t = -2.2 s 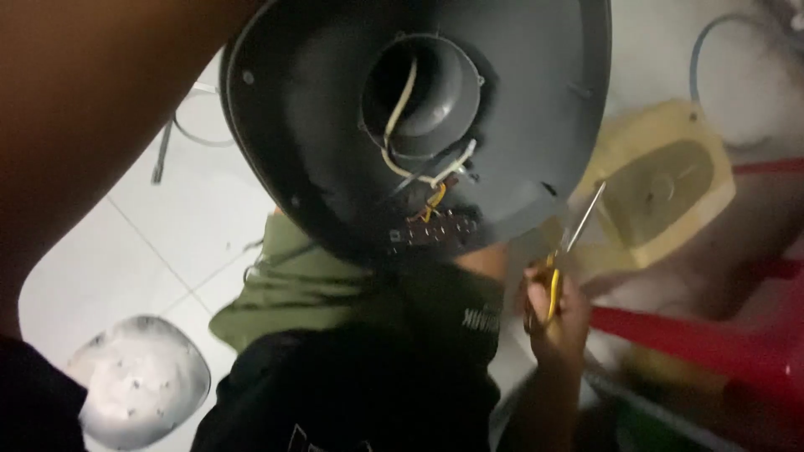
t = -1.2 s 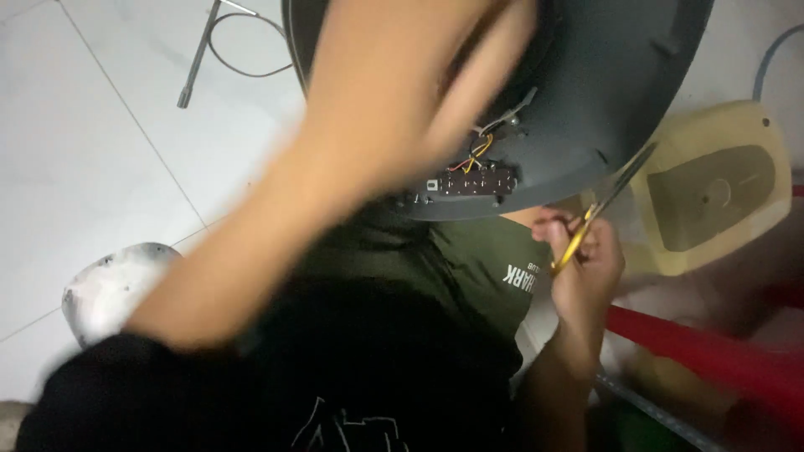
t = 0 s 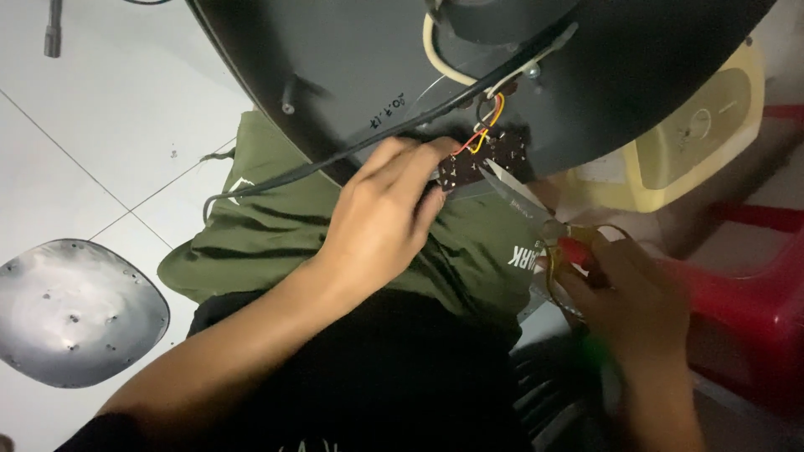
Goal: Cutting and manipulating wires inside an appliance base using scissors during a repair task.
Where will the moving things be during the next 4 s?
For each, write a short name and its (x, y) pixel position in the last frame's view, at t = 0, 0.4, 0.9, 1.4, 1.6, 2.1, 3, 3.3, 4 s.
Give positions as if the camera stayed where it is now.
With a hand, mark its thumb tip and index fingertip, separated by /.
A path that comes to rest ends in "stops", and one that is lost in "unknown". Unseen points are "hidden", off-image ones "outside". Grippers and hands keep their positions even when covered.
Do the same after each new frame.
gold-handled scissors: (553, 230) (548, 230) (529, 246) (509, 258) (505, 261) (508, 258) (529, 238) (524, 233) (529, 230)
left hand: (433, 189)/(451, 151) (432, 187)/(450, 152) (434, 183)/(453, 147) (447, 182)/(463, 144) (449, 184)/(467, 149) (450, 181)/(466, 144) (440, 171)/(459, 135) (439, 175)/(456, 137) (467, 182)/(459, 144)
right hand: (561, 266)/(575, 237) (559, 261)/(580, 242) (532, 293)/(555, 280) (485, 295)/(516, 316) (478, 302)/(507, 332) (481, 297)/(516, 322) (511, 272)/(555, 254) (512, 270)/(564, 253) (538, 266)/(567, 257)

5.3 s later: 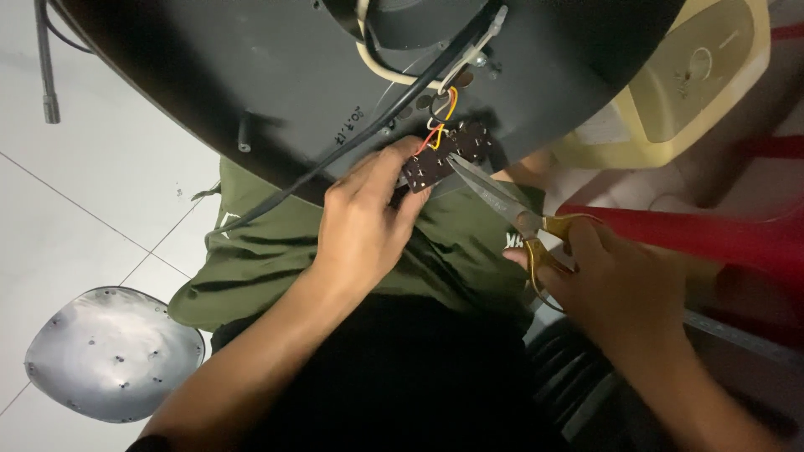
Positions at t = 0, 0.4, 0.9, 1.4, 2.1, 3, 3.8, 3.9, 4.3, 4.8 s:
gold-handled scissors: (528, 223) (531, 220) (515, 243) (494, 262) (482, 263) (567, 230) (512, 241) (514, 240) stops
right hand: (514, 259)/(582, 254) (529, 260)/(582, 250) (509, 280)/(538, 255) (465, 297)/(490, 285) (454, 297)/(493, 309) (553, 280)/(562, 260) (510, 287)/(530, 253) (521, 285)/(536, 252) (521, 286)/(543, 249) (516, 282)/(553, 266)

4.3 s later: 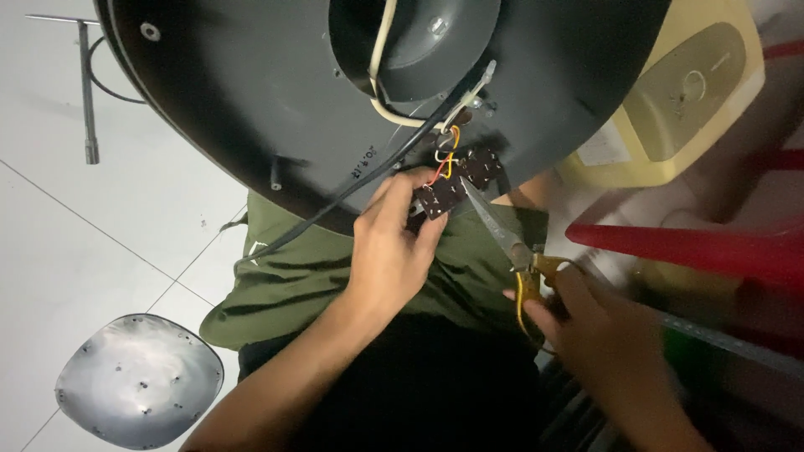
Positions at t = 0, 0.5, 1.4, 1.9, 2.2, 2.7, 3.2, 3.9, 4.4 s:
gold-handled scissors: (521, 257) (524, 261) (526, 253) (516, 262) (512, 261) (501, 269) (492, 272) (604, 167) (557, 144)
push-button switch block with wires: (459, 183) (457, 180) (460, 167) (459, 168) (459, 165) (464, 164) (468, 165) (451, 183) (450, 182)
left hand: (439, 209)/(434, 182) (439, 209)/(434, 179) (460, 201)/(434, 162) (444, 201)/(430, 160) (441, 199)/(430, 159) (445, 201)/(435, 162) (446, 197)/(441, 163) (443, 213)/(435, 167) (445, 210)/(435, 151)
right hand: (528, 305)/(547, 269) (523, 302)/(556, 285) (525, 302)/(555, 268) (503, 304)/(543, 299) (497, 309)/(531, 296) (477, 314)/(502, 314) (461, 318)/(488, 330) (539, 192)/(520, 203) (488, 188)/(499, 178)

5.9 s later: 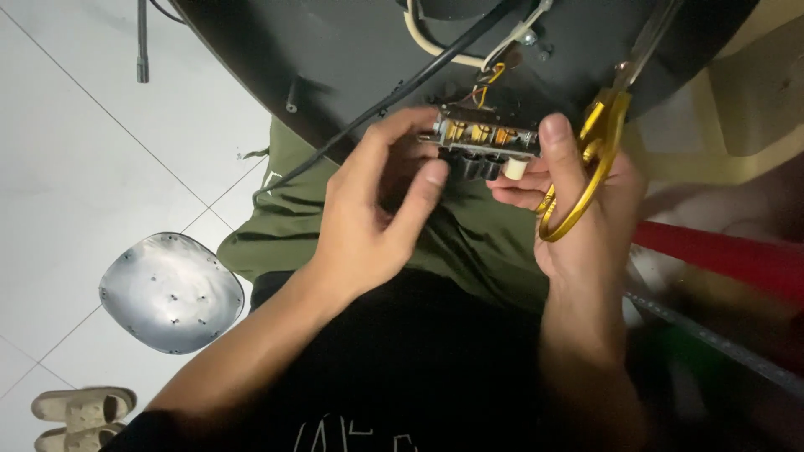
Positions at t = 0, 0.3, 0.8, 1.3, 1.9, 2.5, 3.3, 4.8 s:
gold-handled scissors: (613, 100) (604, 96) (585, 98) (575, 92) (638, 126) (598, 140) (571, 157) (565, 162)
left hand: (437, 169)/(429, 117) (466, 180)/(446, 97) (456, 168)/(446, 100) (457, 157)/(442, 95) (460, 177)/(440, 87) (467, 188)/(437, 87) (464, 185)/(432, 88) (473, 189)/(435, 87)
right hand: (551, 121)/(542, 140) (545, 121)/(534, 140) (535, 126)/(528, 136) (530, 124)/(521, 121) (502, 184)/(555, 141) (496, 178)/(536, 117) (493, 172)/(527, 125) (489, 171)/(526, 119)

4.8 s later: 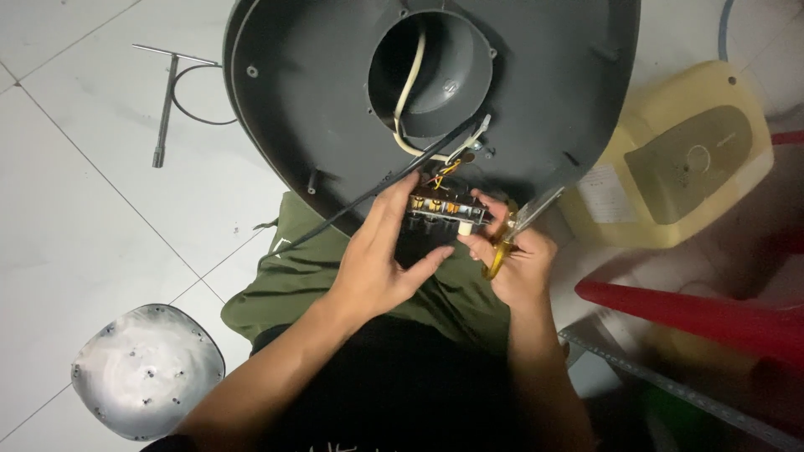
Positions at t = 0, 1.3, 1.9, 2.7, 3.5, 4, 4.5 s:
left hand: (447, 245)/(417, 176) (443, 246)/(415, 180) (443, 234)/(415, 176) (448, 241)/(419, 175) (442, 234)/(420, 179) (447, 243)/(422, 177) (430, 224)/(423, 185)

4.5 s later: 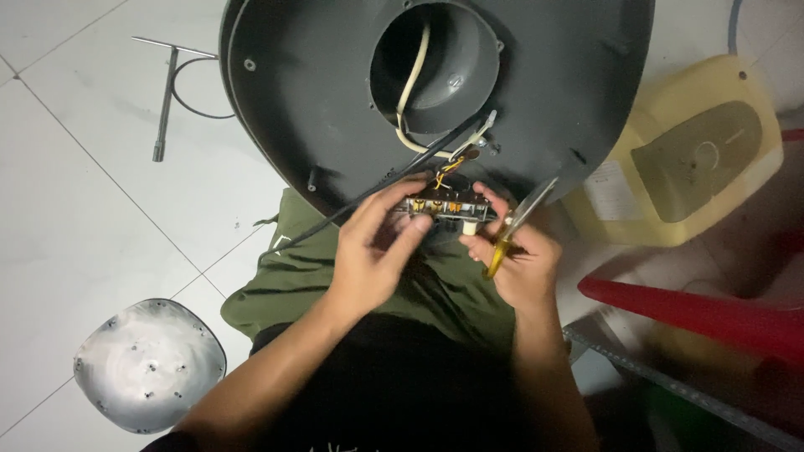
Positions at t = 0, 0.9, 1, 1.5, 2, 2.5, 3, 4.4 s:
gold-handled scissors: (513, 223) (583, 279) (578, 272) (569, 264) (570, 264) (575, 269) (573, 268) (583, 266)
left hand: (432, 223)/(424, 183) (411, 210)/(417, 173) (409, 209)/(415, 174) (409, 210)/(415, 173) (408, 208)/(415, 173) (412, 211)/(416, 173) stops
right hand: (461, 234)/(487, 189) (584, 314)/(586, 288) (594, 304)/(590, 289) (592, 299)/(577, 273) (600, 294)/(597, 276) (613, 296)/(618, 295) (610, 301)/(607, 291) (607, 299)/(603, 288)

